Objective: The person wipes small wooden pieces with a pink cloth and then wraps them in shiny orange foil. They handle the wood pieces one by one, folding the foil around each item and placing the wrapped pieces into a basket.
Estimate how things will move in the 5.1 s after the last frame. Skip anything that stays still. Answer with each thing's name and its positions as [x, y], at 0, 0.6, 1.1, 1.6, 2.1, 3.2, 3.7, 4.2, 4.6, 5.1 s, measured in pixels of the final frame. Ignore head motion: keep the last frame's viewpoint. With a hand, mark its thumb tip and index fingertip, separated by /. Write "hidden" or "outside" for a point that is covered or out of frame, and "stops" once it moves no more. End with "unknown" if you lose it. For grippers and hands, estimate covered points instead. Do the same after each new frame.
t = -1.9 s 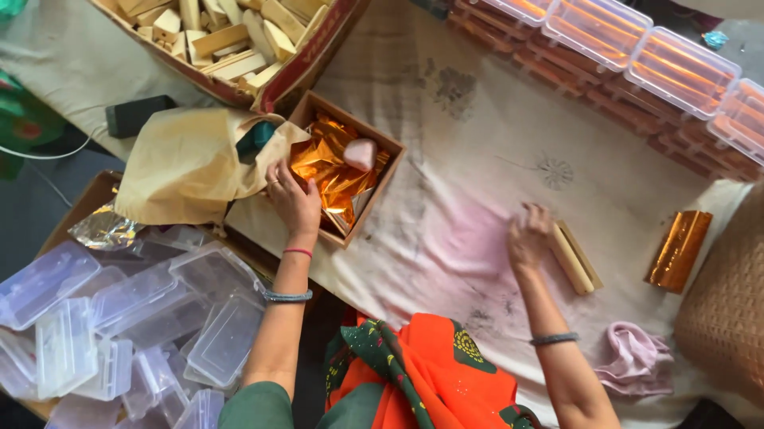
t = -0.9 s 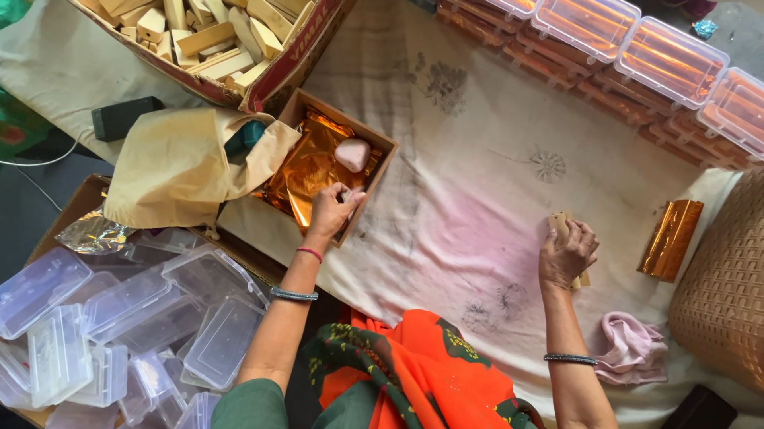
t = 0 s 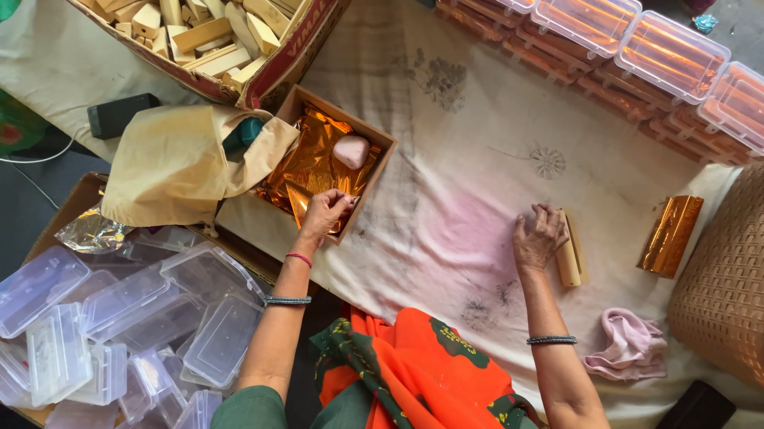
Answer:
orange and silver foil sheet: [310, 176] [308, 174] [309, 171] [307, 175] [296, 177] [303, 185] [291, 185] [214, 135] [315, 185] [521, 264]
orange and silver foil sheet: hidden hidden hidden hidden hidden [351, 218] [357, 196] [299, 203] [315, 200] [315, 200]
left hand: [352, 198]/[353, 201] [348, 195]/[350, 202] [342, 196]/[342, 199] [348, 194]/[351, 192] [349, 169]/[347, 171] [370, 187]/[370, 185] [341, 176]/[343, 176] [255, 157]/[265, 142] [360, 209]/[367, 197] [528, 242]/[532, 242]
right hand: [519, 218]/[533, 206] [520, 219]/[532, 207] [521, 220]/[533, 209] [518, 219]/[532, 206] [429, 202]/[433, 187] [376, 194]/[379, 190] [389, 187]/[386, 187] [349, 202]/[347, 202] [395, 223]/[400, 205] [550, 268]/[518, 252]

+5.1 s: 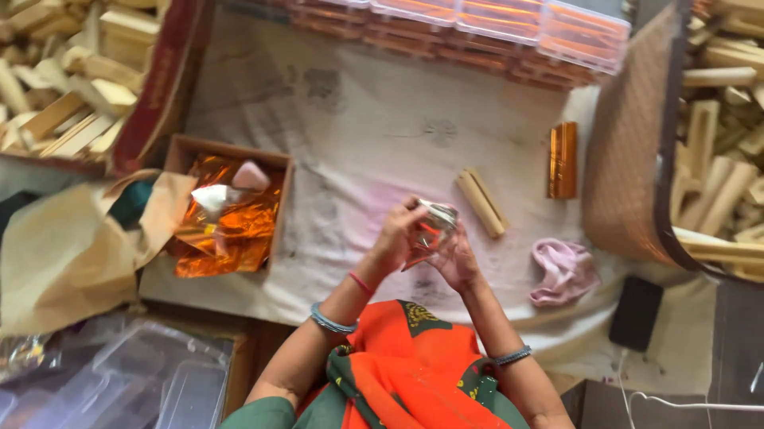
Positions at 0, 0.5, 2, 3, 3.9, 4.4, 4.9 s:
orange and silver foil sheet: [432, 229] [413, 224] [414, 200] [422, 198] [432, 195] [434, 203] [436, 187]
orange and silver foil sheet: [221, 224] [221, 224] [180, 242] [199, 249] stops
pink stone: [250, 178] [250, 178] [250, 178] [237, 203] [249, 208] stops
left hand: [424, 208]/[428, 206] [397, 192]/[408, 191] [231, 204]/[225, 201] [255, 206]/[218, 197] [366, 193]/[355, 180] [383, 205]/[381, 204] [384, 208]/[390, 209]
right hand: [461, 222]/[432, 218] [448, 217]/[399, 212] [441, 202]/[440, 201] [445, 208]/[444, 203] [457, 198]/[461, 193] [428, 225]/[429, 220] [435, 219]/[437, 212]

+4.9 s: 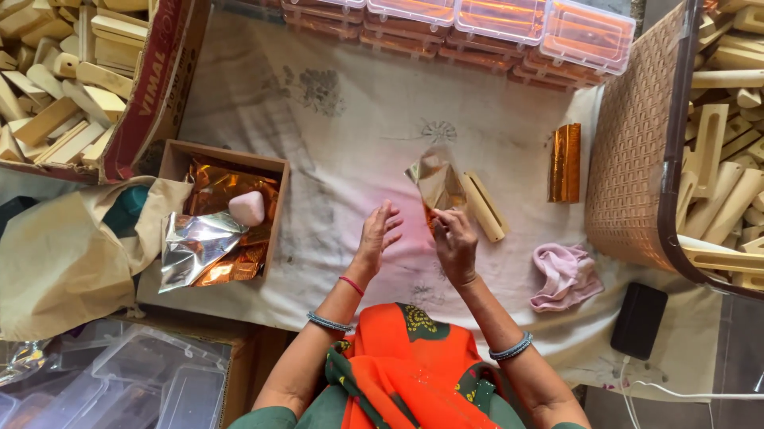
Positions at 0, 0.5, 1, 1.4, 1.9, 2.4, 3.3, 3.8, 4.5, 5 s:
orange and silver foil sheet: [438, 185] [409, 208] [393, 201] [382, 194] [381, 202] [384, 195] [383, 183] [406, 208] [417, 212] [420, 212]
left hand: [384, 206]/[391, 206] [392, 200]/[366, 180] [354, 203]/[352, 204] [350, 209]/[346, 206] [351, 199]/[349, 197] [353, 176]/[359, 169] [359, 174]/[361, 166] [368, 180]/[356, 159] [404, 224]/[403, 197] [405, 230]/[402, 186]
right hand: [437, 218]/[438, 211] [405, 249]/[398, 243] [444, 205]/[461, 188] [429, 198]/[452, 179] [400, 168]/[411, 137] [406, 208]/[408, 189] [395, 216]/[398, 208] [429, 203]/[420, 205] [431, 193]/[431, 192] [446, 195]/[456, 184]

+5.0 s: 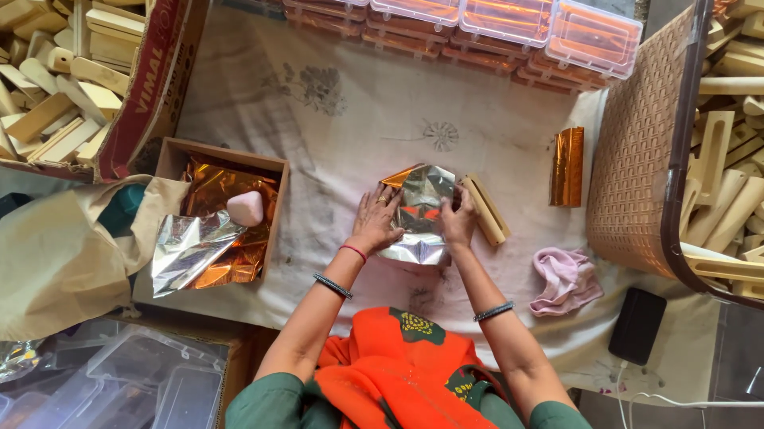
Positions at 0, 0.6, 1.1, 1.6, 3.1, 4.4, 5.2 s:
slotted wooden piece: [481, 213] [481, 213] [481, 213] [481, 213] [476, 200] [473, 230] [481, 229]
left hand: [403, 232]/[400, 188] [401, 232]/[401, 189] [405, 237]/[403, 188] [402, 243]/[398, 188] [434, 227]/[425, 189] stops
right hand: [444, 198]/[454, 187] [414, 188]/[415, 184] [419, 273]/[416, 265] [401, 195]/[406, 176] [472, 214]/[489, 192] [486, 211]/[485, 207] [477, 241]/[488, 212]

